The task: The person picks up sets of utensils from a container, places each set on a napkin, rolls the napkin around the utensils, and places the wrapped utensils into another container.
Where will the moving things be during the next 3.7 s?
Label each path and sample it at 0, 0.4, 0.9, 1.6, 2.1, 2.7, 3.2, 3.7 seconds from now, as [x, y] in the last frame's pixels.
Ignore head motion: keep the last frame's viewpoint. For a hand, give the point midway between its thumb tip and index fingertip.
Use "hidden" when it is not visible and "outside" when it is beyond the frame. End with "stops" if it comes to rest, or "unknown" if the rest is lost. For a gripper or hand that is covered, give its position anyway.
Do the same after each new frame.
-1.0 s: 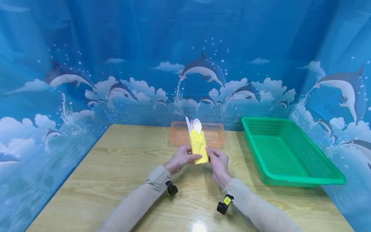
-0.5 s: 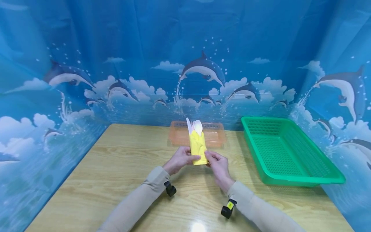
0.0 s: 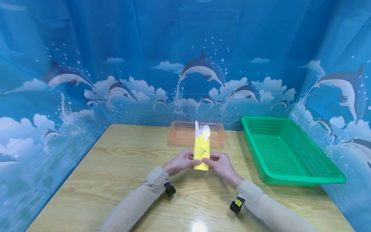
yellow napkin wrapped around white utensils: [202, 149] [207, 147] [231, 141] [272, 143] [274, 155] [268, 160] stops
left hand: [202, 160] [205, 159] [203, 156] [195, 152] [192, 149] stops
right hand: [203, 158] [208, 156] [235, 149] [279, 150] [283, 160] [276, 169] [274, 172] [274, 172]

